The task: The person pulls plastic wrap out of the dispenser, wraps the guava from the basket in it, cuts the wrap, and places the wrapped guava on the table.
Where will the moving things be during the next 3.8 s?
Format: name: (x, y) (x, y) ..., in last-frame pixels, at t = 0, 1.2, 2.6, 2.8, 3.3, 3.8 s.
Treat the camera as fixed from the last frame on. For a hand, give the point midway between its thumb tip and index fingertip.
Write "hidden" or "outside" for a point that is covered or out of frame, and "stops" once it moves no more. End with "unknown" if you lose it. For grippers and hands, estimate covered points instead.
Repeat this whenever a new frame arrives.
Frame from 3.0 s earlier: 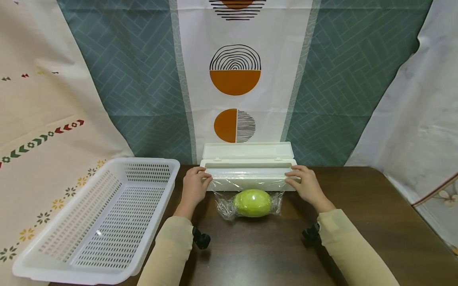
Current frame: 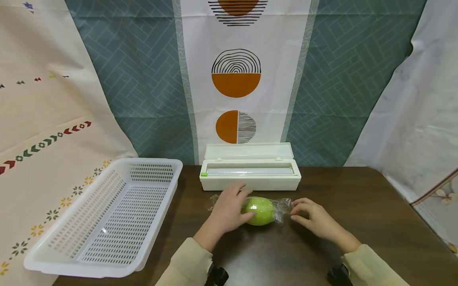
green guava: (258, 211) (257, 203) stops
right hand: (289, 218) (275, 202) (272, 203) (269, 197) stops

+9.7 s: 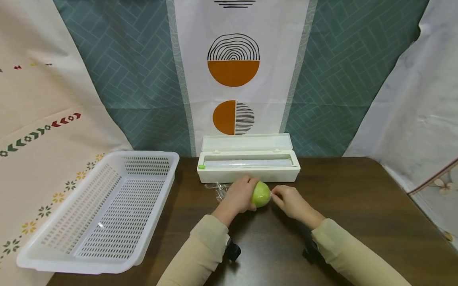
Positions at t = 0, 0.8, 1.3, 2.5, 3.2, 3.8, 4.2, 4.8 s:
clear plastic wrap sheet: (254, 194) (254, 194) (253, 195) (252, 193) (249, 192) stops
left hand: (255, 194) (255, 195) (256, 195) (253, 192) (244, 191) (234, 195) (232, 202) (230, 198)
right hand: (269, 197) (267, 193) (268, 192) (259, 193) (249, 191) stops

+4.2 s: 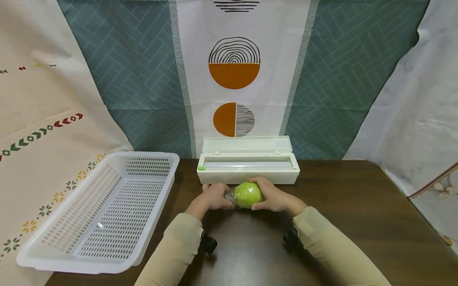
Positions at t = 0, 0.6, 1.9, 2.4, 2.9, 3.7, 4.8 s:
left hand: (231, 204) (229, 200) (229, 195) (233, 196) (231, 194) (232, 197) (224, 193)

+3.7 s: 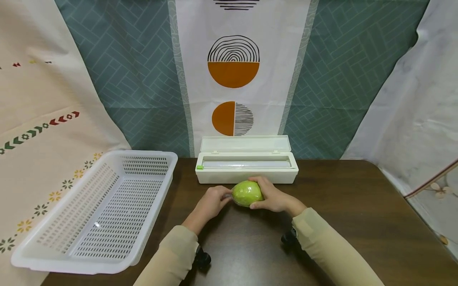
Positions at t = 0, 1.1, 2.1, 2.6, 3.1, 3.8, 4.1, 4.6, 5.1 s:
left hand: (231, 196) (223, 192) (220, 187) (222, 188) (225, 193) (227, 194) stops

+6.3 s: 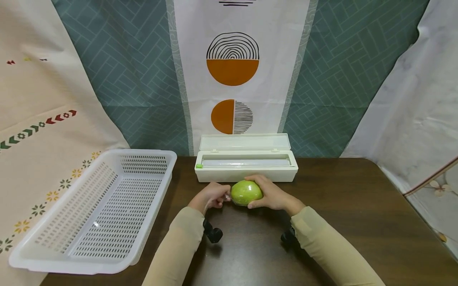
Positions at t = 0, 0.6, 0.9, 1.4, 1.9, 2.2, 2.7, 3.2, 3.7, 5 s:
left hand: (227, 196) (228, 195) (226, 197) (227, 192) (229, 194) (230, 196) (230, 198) (228, 196) (227, 195) (239, 189)
right hand: (244, 193) (245, 191) (245, 191) (246, 190) (247, 190) (246, 190) (246, 191) (246, 191) (246, 192) (263, 194)

